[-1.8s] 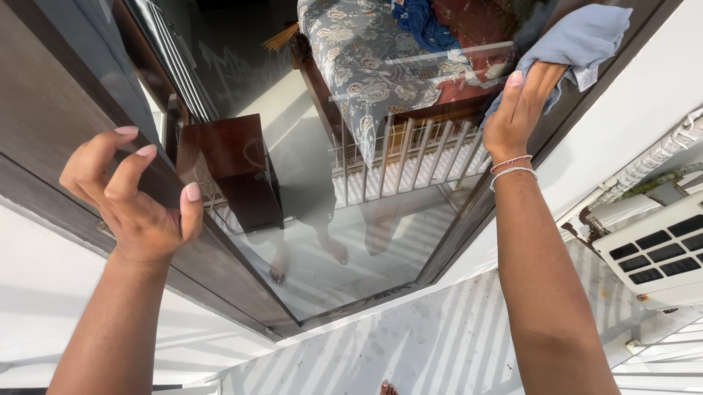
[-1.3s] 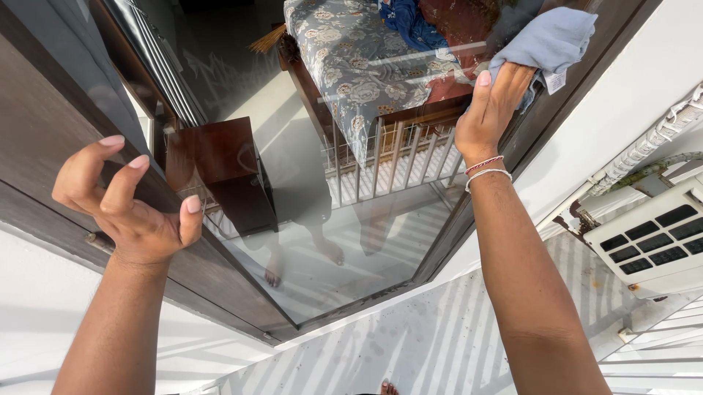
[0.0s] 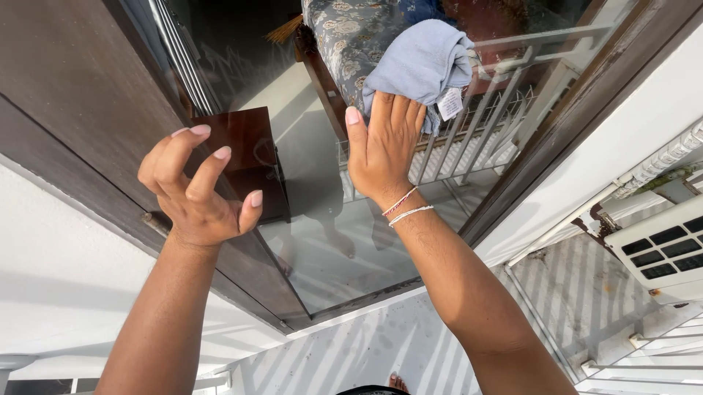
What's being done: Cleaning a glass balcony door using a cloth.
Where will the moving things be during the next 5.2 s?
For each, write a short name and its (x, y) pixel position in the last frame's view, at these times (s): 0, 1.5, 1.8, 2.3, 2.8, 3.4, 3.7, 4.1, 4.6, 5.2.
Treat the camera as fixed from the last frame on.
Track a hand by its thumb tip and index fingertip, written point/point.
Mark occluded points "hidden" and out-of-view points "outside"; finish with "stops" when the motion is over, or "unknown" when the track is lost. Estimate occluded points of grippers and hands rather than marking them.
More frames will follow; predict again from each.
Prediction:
light blue cloth: (421, 66) (238, 135) (410, 125) (561, 120) (555, 119) (498, 125) (446, 134) (373, 146) (264, 179) (331, 192)
left hand: (258, 188)/(224, 151) (266, 231)/(201, 160) (271, 227)/(215, 170) (292, 244)/(260, 203) (268, 239)/(224, 208) (281, 249)/(239, 218) (284, 251)/(247, 212) (294, 251)/(259, 208) (298, 278)/(262, 212) (291, 264)/(254, 205)
right hand: (352, 113)/(386, 67) (256, 169)/(234, 152) (414, 140)/(436, 122) (535, 122)/(555, 116) (543, 120)/(559, 107) (485, 125)/(493, 118) (428, 139)/(434, 131) (354, 158)/(357, 145) (251, 201)/(265, 202) (328, 202)/(332, 201)

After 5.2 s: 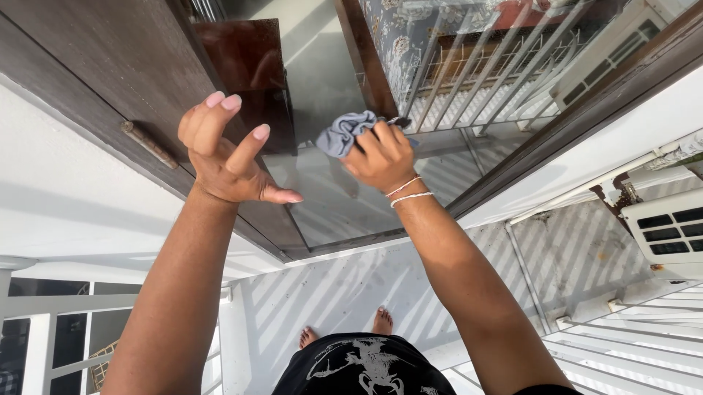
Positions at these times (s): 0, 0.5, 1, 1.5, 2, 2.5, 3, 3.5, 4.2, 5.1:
light blue cloth: (349, 132) (336, 111) (387, 140) (343, 151) (478, 126) (401, 150) (511, 108) (502, 123) (627, 54) outside
left hand: (299, 202)/(264, 129) (307, 214)/(271, 127) (307, 198)/(282, 119) (337, 195)/(310, 153) (344, 196)/(334, 170) (354, 196)/(345, 172) (362, 197)/(356, 176) (375, 181)/(370, 159) (438, 138)/(447, 110) (400, 132)/(406, 99)
right hand: (345, 142)/(349, 142) (317, 124)/(323, 113) (376, 146)/(384, 144) (335, 157)/(341, 155) (461, 129)/(483, 128) (388, 154)/(400, 150) (496, 107)/(507, 109) (487, 123)/(508, 120) (619, 50)/(632, 52) outside

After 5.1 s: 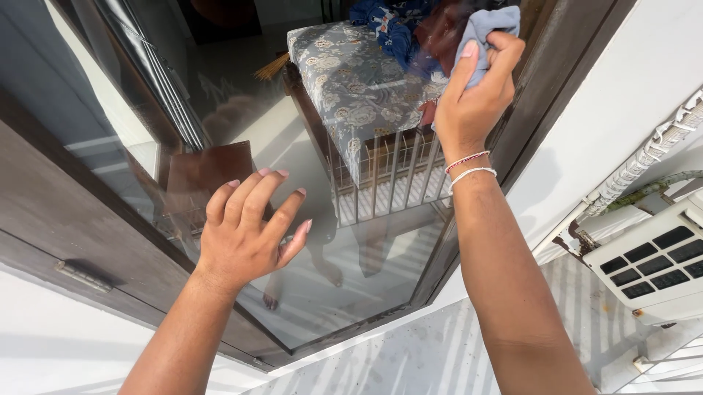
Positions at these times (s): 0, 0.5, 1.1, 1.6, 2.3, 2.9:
light blue cloth: (485, 38) (379, 91) (470, 52) (290, 80) (193, 204) (337, 189)
left hand: (306, 216)/(299, 192) (297, 214)/(287, 187) (289, 228)/(279, 204) (260, 244)/(245, 220) (213, 292)/(184, 265) (237, 300)/(213, 280)
right hand: (477, 46)/(489, 39) (366, 110)/(375, 99) (461, 61)/(474, 58) (273, 102)/(282, 88) (194, 228)/(187, 219) (325, 205)/(326, 197)

